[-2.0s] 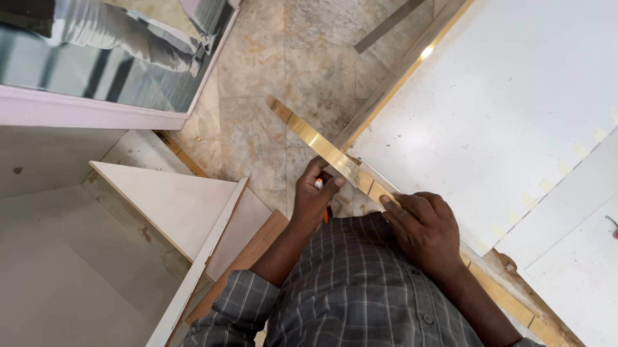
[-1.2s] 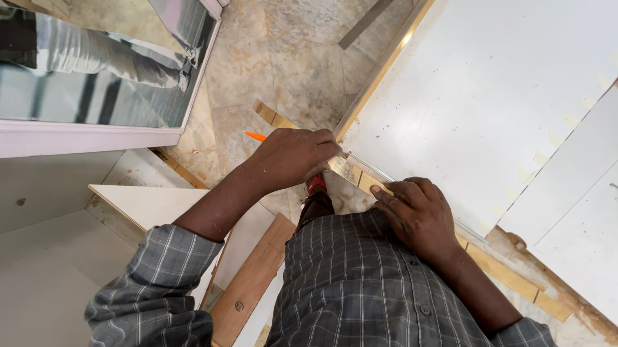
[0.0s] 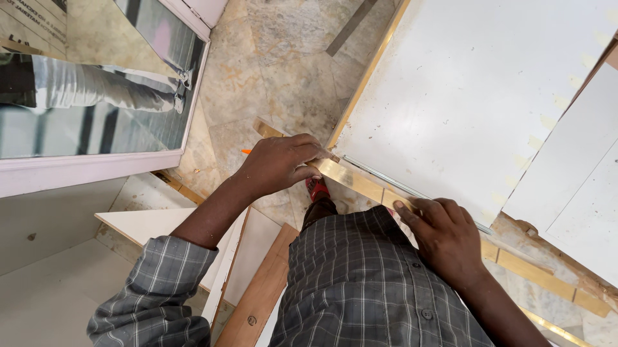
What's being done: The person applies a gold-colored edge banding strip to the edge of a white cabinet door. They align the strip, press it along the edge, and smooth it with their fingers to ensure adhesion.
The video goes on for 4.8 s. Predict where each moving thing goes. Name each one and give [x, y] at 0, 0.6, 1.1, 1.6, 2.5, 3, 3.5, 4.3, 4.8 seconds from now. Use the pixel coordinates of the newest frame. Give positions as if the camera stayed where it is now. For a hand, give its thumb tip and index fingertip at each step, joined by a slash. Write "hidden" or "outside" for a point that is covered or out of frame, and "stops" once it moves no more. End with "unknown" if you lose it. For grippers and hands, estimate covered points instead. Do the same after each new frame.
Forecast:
gold edge banding strip: [377, 192] [381, 194] [423, 214] [422, 214] [354, 179] [364, 188] [429, 221] [408, 215] [409, 220]
orange pen: [247, 151] [249, 149] [256, 139] [243, 147] [250, 138] [253, 140] [260, 137] [248, 139] [257, 134]
left hand: [318, 179]/[325, 157] [319, 179]/[323, 159] [319, 174]/[318, 160] [311, 178]/[314, 150] [313, 177]/[322, 157] stops
right hand: [413, 219]/[397, 202] [432, 235]/[423, 215] [345, 199]/[341, 179] [348, 195]/[343, 182] [367, 201]/[362, 189] [383, 213]/[379, 202] [349, 199]/[351, 180] [335, 188]/[334, 179] [337, 187]/[335, 178]

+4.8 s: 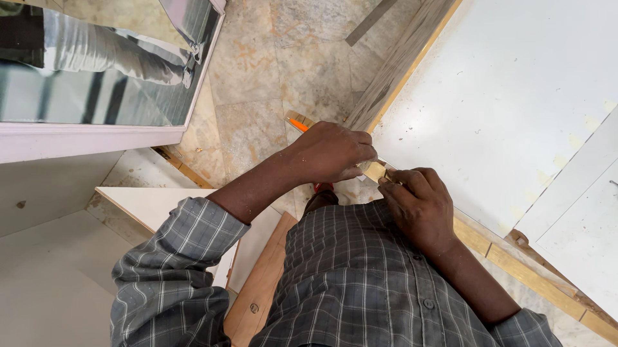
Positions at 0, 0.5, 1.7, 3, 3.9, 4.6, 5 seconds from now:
gold edge banding strip: [462, 231] [462, 225] [467, 224] [495, 244] [489, 240] [468, 229] [499, 255]
orange pen: [301, 126] [297, 127] [297, 197] [317, 223] [337, 238] [327, 238] [317, 237]
left hand: [357, 177]/[368, 157] [355, 176]/[366, 155] [357, 195]/[374, 171] [375, 197]/[375, 180] [414, 196]/[376, 181] [411, 199]/[371, 178] [406, 207]/[369, 186]
right hand: [383, 190]/[383, 181] [381, 189]/[384, 180] [388, 188]/[384, 176] [597, 312]/[591, 301] [592, 306]/[590, 296] [486, 268]/[482, 252] [422, 226]/[418, 213]

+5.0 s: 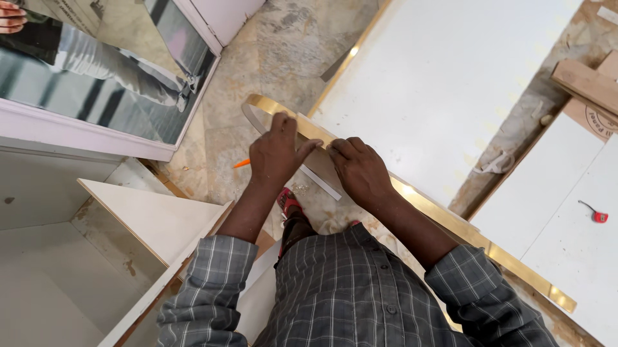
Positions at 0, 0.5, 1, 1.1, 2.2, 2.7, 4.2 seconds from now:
gold edge banding strip: [401, 188] [371, 167] [369, 158] [366, 155] [324, 131] [330, 141] [348, 144]
orange pen: [243, 163] [228, 140] [257, 126] [258, 120] hidden hidden [234, 88]
left hand: [321, 142]/[292, 126] [288, 133]/[290, 119] [274, 119]/[272, 115] [275, 115]/[274, 108] [274, 104]/[273, 104] [273, 119]/[271, 113] [276, 114]/[274, 114]
right hand: [334, 160]/[331, 149] [315, 141]/[310, 131] [319, 142]/[306, 124] [315, 139]/[303, 121] [273, 116]/[279, 114] [276, 117]/[290, 111] [283, 114]/[289, 113]

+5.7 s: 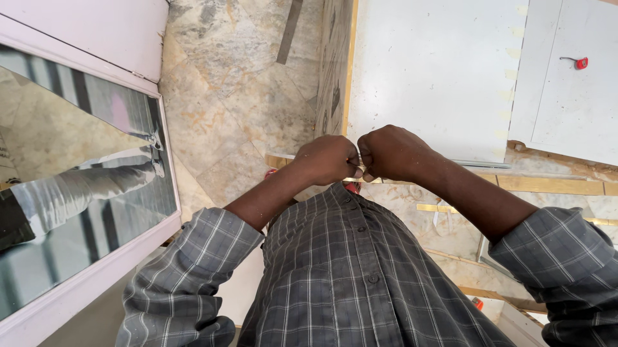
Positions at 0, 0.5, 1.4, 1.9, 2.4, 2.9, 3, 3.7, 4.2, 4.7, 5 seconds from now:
gold edge banding strip: [483, 179] [483, 180] [452, 179] [446, 177] [444, 177] [451, 178] [460, 179] [462, 180] [452, 179] [445, 180] [442, 179]
orange pen: [273, 172] [273, 171] [273, 171] [284, 174] [287, 164] stops
right hand: [369, 180]/[375, 168] [369, 180]/[376, 168] [366, 178]/[372, 167] [362, 186]/[365, 165] [363, 184]/[365, 162] [377, 188]/[382, 165] [386, 187]/[392, 170] [393, 190]/[393, 183] [384, 197]/[376, 177] [364, 178]/[373, 172] [363, 174]/[371, 162]

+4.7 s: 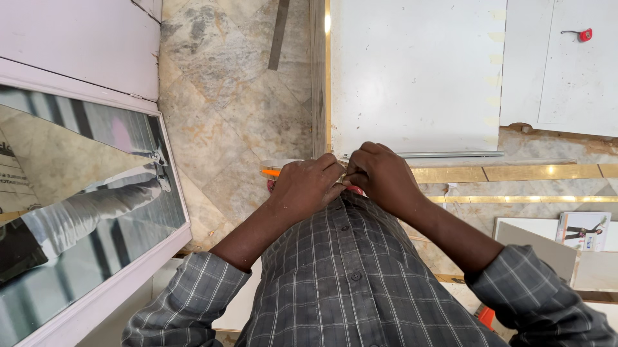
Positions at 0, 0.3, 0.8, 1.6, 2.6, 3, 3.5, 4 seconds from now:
gold edge banding strip: [430, 174] [427, 174] [460, 176] [445, 181] [433, 185] [434, 184] [438, 181] [438, 180]
orange pen: [273, 173] [270, 176] [275, 167] [282, 155] [292, 146] [287, 149] [280, 154] [278, 158]
left hand: [345, 189]/[334, 176] [342, 188]/[335, 171] [341, 186]/[334, 178] [344, 191]/[337, 183] [340, 199]/[352, 170] [337, 201]/[340, 178] [339, 197]/[332, 187] [338, 195]/[330, 186]
right hand: [349, 179]/[357, 173] [348, 176]/[354, 163] [352, 185]/[361, 168] [353, 186]/[364, 175] [346, 193]/[357, 179] [347, 193]/[354, 178] [349, 188]/[362, 178] [351, 185]/[363, 175]

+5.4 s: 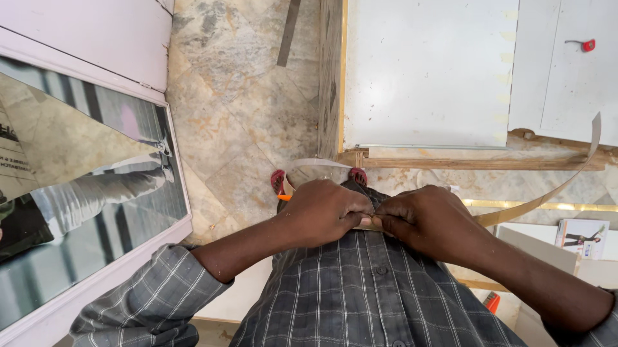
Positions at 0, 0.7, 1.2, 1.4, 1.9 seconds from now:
gold edge banding strip: [377, 223] [347, 266] [295, 310] [288, 307] [288, 307]
orange pen: [286, 198] [275, 220] [264, 243] [258, 255] [190, 226]
left hand: [364, 221]/[367, 216] [336, 264]/[338, 262] [282, 301]/[291, 300] [267, 298]/[277, 302] [280, 297]/[276, 287]
right hand: [378, 224]/[376, 219] [351, 270]/[355, 275] [297, 323]/[309, 346] [302, 317]/[312, 336] [294, 305]/[303, 305]

